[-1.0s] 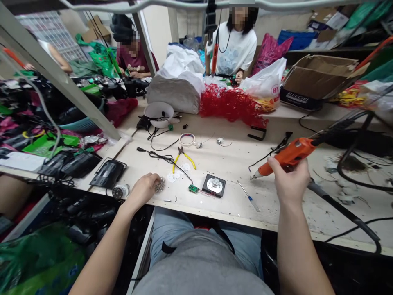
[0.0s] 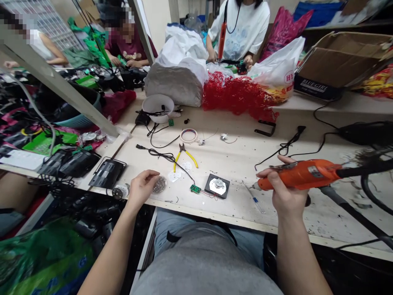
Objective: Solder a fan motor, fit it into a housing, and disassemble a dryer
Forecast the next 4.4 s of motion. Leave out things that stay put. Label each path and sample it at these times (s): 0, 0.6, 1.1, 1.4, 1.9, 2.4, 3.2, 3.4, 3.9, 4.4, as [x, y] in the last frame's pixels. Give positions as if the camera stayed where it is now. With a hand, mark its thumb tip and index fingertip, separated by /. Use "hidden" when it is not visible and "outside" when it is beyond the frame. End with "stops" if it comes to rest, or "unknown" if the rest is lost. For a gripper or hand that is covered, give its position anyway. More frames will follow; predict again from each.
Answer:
orange electric screwdriver: [299, 175] [220, 141] [231, 146] [253, 161] [275, 175] [284, 185] [272, 182] [267, 180] [256, 180] [289, 186]
left hand: [157, 175]/[159, 176] [160, 180]/[163, 179] [200, 178]/[200, 170] [207, 181]/[207, 182] [215, 186]/[213, 189] [217, 193]/[215, 193] [218, 190]/[215, 192] [218, 190]/[216, 193] [219, 190]/[215, 193] [216, 188]/[214, 190]
right hand: [268, 170]/[275, 160] [206, 137]/[213, 137] [210, 145]/[215, 144] [226, 157]/[228, 154] [237, 170]/[239, 165] [241, 178]/[243, 172] [236, 175]/[242, 171] [234, 174]/[239, 170] [223, 177]/[231, 173] [245, 179]/[247, 172]

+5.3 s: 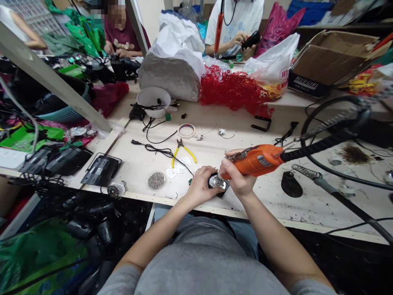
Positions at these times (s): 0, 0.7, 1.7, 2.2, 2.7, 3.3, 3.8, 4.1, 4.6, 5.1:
orange electric screwdriver: [253, 162] [241, 158] [270, 177] [264, 171] [271, 165] [266, 167] [273, 172] [267, 170] [260, 170] [268, 167]
right hand: [222, 159]/[227, 155] [213, 160]/[220, 156] [237, 171]/[241, 167] [234, 168]/[239, 163] [303, 169]/[247, 154] [284, 173]/[244, 159] [292, 179]/[251, 162] [288, 176]/[244, 161] [281, 176]/[243, 163] [294, 174]/[247, 160]

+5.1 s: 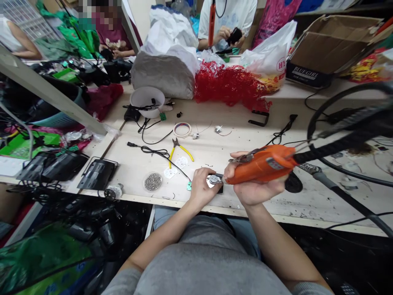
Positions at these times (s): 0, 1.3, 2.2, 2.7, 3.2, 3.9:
orange electric screwdriver: [261, 166] [228, 164] [224, 159] [268, 159] [254, 163] [252, 163]
left hand: [219, 182]/[216, 176] [214, 182]/[211, 172] [216, 183]/[211, 167] [217, 185]/[210, 172] [218, 188]/[214, 173] [218, 188]/[214, 172]
right hand: [287, 172]/[240, 159] [250, 170]/[214, 159] [245, 160]/[208, 159] [304, 166]/[229, 155] [285, 168]/[226, 158] [284, 168]/[227, 160]

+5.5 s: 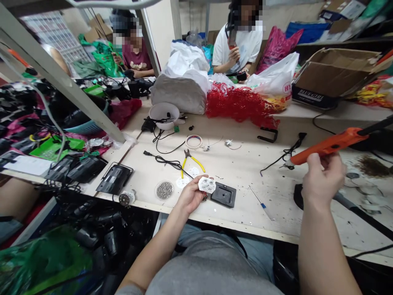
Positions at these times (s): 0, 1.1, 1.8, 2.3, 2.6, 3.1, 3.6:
small motor on white plate with wired circuit board and power cord: [207, 185] [232, 179] outside hidden hidden hidden hidden
left hand: [206, 184]/[206, 176] [171, 144]/[176, 141] [17, 80]/[24, 93] [19, 94]/[22, 106] unknown

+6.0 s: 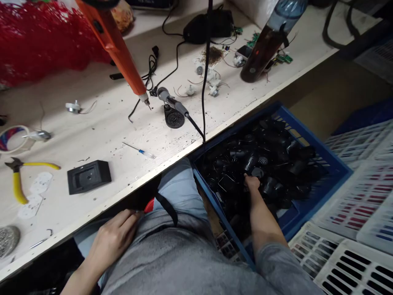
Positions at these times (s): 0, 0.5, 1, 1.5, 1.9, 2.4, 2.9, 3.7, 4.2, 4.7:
orange electric screwdriver: [115, 49] [115, 49] [115, 49] [115, 49] [115, 49] [115, 49] [115, 49] [115, 49] [47, 71] hidden
black dryer with bracket and cord: hidden [254, 157] [205, 195] outside [6, 232] outside [2, 241] [61, 204] [54, 203] [73, 191]
left hand: [135, 222]/[142, 216] [132, 220]/[141, 217] [117, 255]/[126, 211] outside/[5, 222] outside/[27, 205] outside/[32, 206] outside/[14, 219] [52, 204]/[50, 192] [39, 206]/[22, 198] [80, 201]/[63, 179]

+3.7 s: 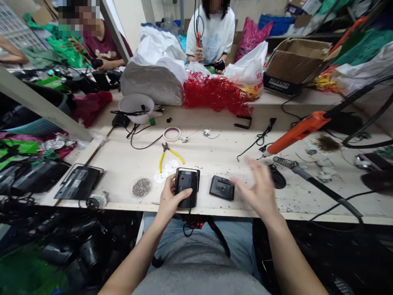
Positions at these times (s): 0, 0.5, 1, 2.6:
orange electric screwdriver: [297, 134] [277, 140] [242, 167] hidden
black dryer with bracket and cord: [187, 188] [190, 187] [197, 185] [196, 181]
left hand: [190, 187]/[180, 174] [185, 183]/[177, 171] [196, 194]/[196, 173] [202, 189]/[194, 174]
right hand: [234, 176]/[244, 156] [250, 142]/[267, 129] [265, 174]/[215, 154] unknown

